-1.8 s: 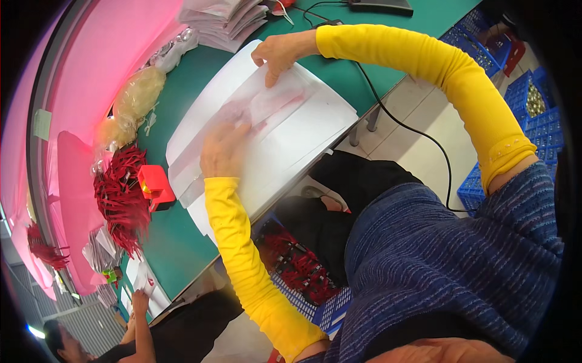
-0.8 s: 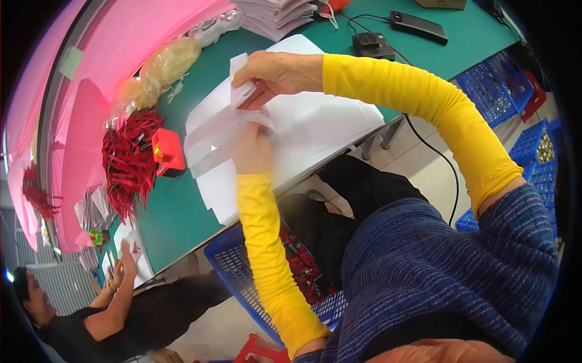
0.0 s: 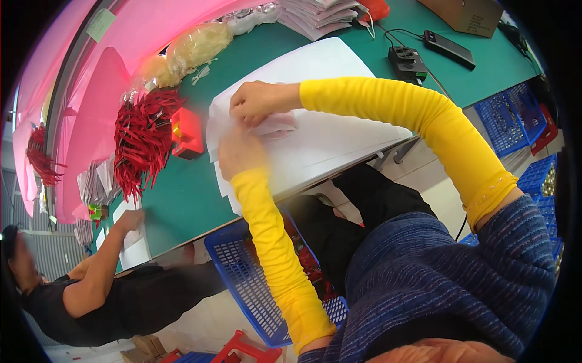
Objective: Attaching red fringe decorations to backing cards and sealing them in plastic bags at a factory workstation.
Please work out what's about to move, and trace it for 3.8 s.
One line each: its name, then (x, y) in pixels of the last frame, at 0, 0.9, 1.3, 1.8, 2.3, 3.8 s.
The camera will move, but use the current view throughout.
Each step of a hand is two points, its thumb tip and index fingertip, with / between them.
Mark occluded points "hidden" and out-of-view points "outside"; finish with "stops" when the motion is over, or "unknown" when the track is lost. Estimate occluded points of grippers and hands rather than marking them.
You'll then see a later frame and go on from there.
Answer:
white tissue-wrapped packet: (250, 125) (247, 126) (248, 127) (242, 130) (245, 128) outside
left hand: (251, 133)/(243, 127) (218, 137)/(218, 141) (225, 145)/(224, 152) (206, 161)/(205, 167) (197, 156)/(198, 162) outside
right hand: (237, 118)/(238, 119) (244, 129)/(229, 124) (251, 140)/(231, 130) (254, 143)/(233, 129) (255, 140)/(236, 127) outside

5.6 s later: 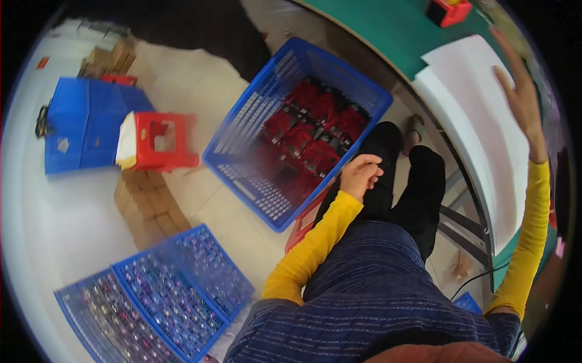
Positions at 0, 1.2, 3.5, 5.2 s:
black card with red fringe straps: (284, 177) (284, 177) (298, 168) (304, 45)
left hand: (375, 167)/(379, 162) (324, 162)/(323, 164) (292, 195)/(292, 198) (264, 99)/(261, 92)
right hand: (504, 74)/(501, 45) (439, 98)/(430, 59) (463, 110)/(457, 67) (390, 55)/(372, 22)

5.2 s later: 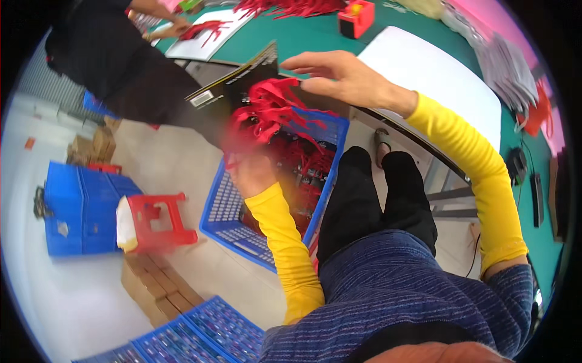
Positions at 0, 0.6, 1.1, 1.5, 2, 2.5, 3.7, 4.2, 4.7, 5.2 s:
black card with red fringe straps: (247, 102) (241, 60) (286, 39) (323, 4) outside outside (421, 78) (424, 75) (430, 75) (425, 73)
left hand: (231, 160)/(227, 155) (248, 145)/(252, 139) (186, 85)/(196, 69) outside outside unknown
right hand: (306, 82)/(287, 63) (263, 22)/(254, 18) outside outside (413, 40)/(376, 30) (458, 46)/(413, 18) (443, 97)/(439, 104) (442, 99)/(440, 105) (474, 122)/(477, 133) (402, 75)/(397, 48)

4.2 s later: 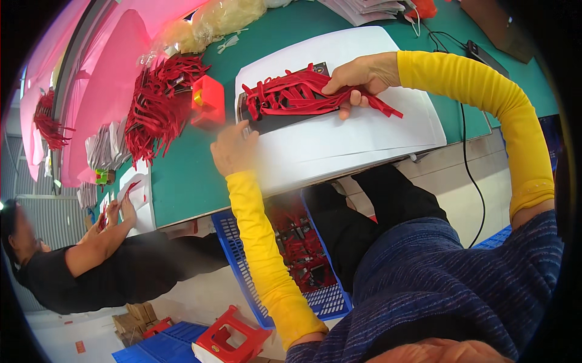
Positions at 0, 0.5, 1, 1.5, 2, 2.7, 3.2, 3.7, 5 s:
left hand: (253, 135)/(244, 123) (252, 134)/(243, 121) (251, 135)/(240, 124) (208, 161)/(207, 154) (278, 335)/(344, 338) (281, 168)/(265, 152) (283, 174)/(270, 156) (290, 170)/(273, 152) (274, 165)/(267, 147)
right hand: (324, 92)/(330, 97) (369, 75)/(381, 81) (275, 119)/(248, 100) (284, 127)/(257, 107) (288, 125)/(261, 105) unknown

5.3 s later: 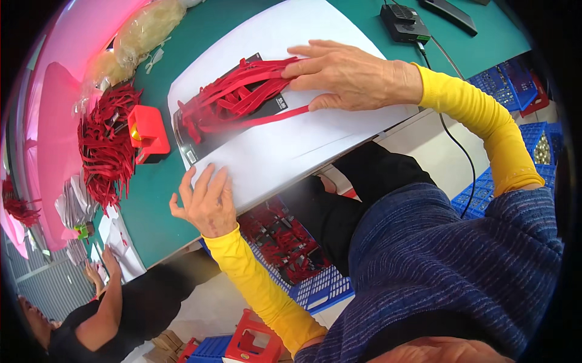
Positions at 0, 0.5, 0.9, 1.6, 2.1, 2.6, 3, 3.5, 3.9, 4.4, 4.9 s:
black card with red fringe straps: (232, 100) (228, 104) (228, 104) (228, 104) (228, 104) (228, 104) (228, 104) (228, 104) (228, 104) (211, 93) (212, 96)
white tissue paper sheet: (277, 123) (277, 123) (277, 123) (274, 133) (273, 128) (266, 102) (266, 93) (272, 88) (263, 94) (263, 85) (258, 92)
left hand: (230, 179)/(223, 169) (248, 188)/(232, 171) (246, 197)/(224, 163) (239, 183)/(221, 164) (206, 171)/(201, 159) (171, 150)/(163, 139) (178, 143)/(165, 131) (175, 143)/(161, 131) (177, 141)/(164, 130) (171, 141)/(161, 133) (165, 171)/(163, 167)
right hand: (313, 104)/(299, 84) (328, 174)/(300, 146) (326, 175)/(303, 151) (328, 150)/(310, 133) (332, 117)/(322, 108) (327, 56)/(330, 55) (328, 36)/(328, 32) (362, 51)/(347, 31) (354, 42)/(336, 23) (245, 144)/(207, 124) (248, 144)/(213, 120)

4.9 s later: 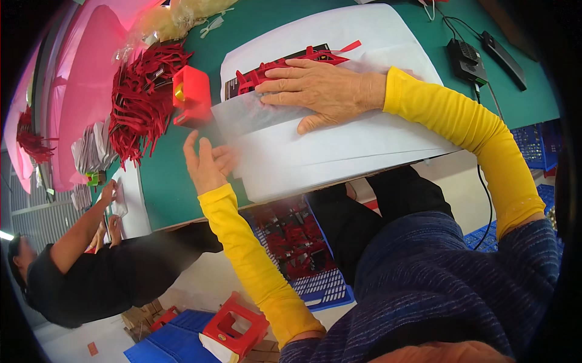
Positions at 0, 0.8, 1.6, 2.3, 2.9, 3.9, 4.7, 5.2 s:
black card with red fringe straps: (273, 77) (265, 78) (275, 74) (300, 77) hidden hidden hidden hidden
white tissue paper sheet: (318, 86) (310, 86) (317, 56) (315, 64) (328, 61) (340, 63) (333, 71) (307, 80)
left hand: (202, 139)/(199, 135) (206, 104)/(196, 96) (208, 54)/(212, 39) (244, 99)/(239, 93) (255, 97)/(247, 95) (281, 94)/(276, 79) (290, 91)/(313, 72) (295, 98)/(318, 82)
right hand: (297, 135)/(267, 101) (291, 140)/(259, 107) (290, 137)/(261, 108) (289, 125)/(269, 104) (301, 92)/(297, 89) (314, 91)/(303, 85) (388, 73)/(391, 74) (282, 73)/(268, 64)

